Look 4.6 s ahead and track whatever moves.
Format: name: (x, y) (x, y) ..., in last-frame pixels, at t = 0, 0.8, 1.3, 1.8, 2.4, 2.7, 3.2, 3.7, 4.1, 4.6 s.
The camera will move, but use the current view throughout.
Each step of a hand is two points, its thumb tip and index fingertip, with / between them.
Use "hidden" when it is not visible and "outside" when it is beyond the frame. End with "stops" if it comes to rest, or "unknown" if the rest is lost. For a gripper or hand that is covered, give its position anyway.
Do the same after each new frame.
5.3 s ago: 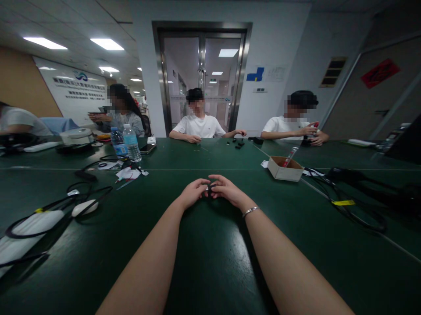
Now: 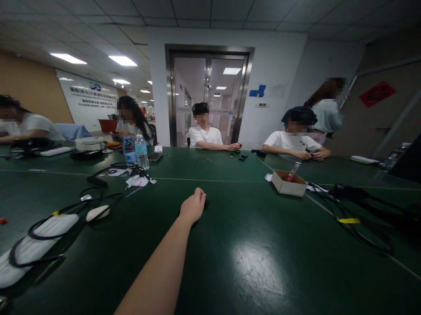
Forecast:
left hand: (205, 195)/(205, 198) (204, 190)/(203, 192) (204, 185)/(202, 191) (204, 189)/(204, 190) (208, 191)/(206, 191) (208, 191)/(206, 192) (204, 188)/(204, 190) (202, 190)/(202, 186) stops

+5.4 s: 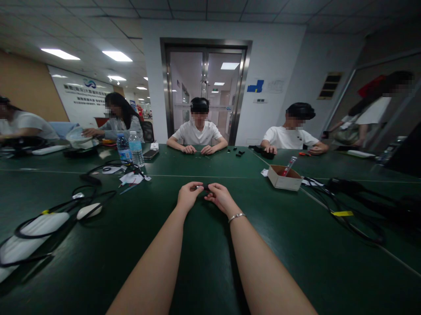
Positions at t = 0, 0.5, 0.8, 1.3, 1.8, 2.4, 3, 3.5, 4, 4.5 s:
left hand: (203, 188)/(203, 184) (203, 187)/(202, 187) (202, 186)/(201, 188) (200, 183)/(200, 192) (200, 182)/(197, 194) (201, 182)/(198, 194) (194, 181)/(196, 190) (197, 184)/(199, 183) stops

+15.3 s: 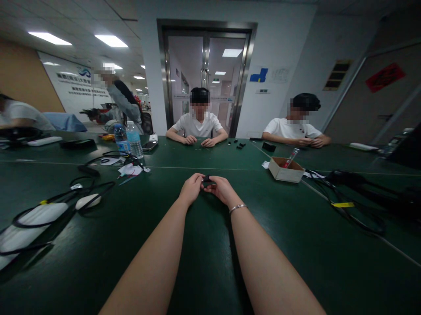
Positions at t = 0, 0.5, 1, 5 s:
right hand: (208, 178)/(207, 178) (208, 178)/(207, 178) (209, 178)/(208, 177) (206, 188)/(205, 182)

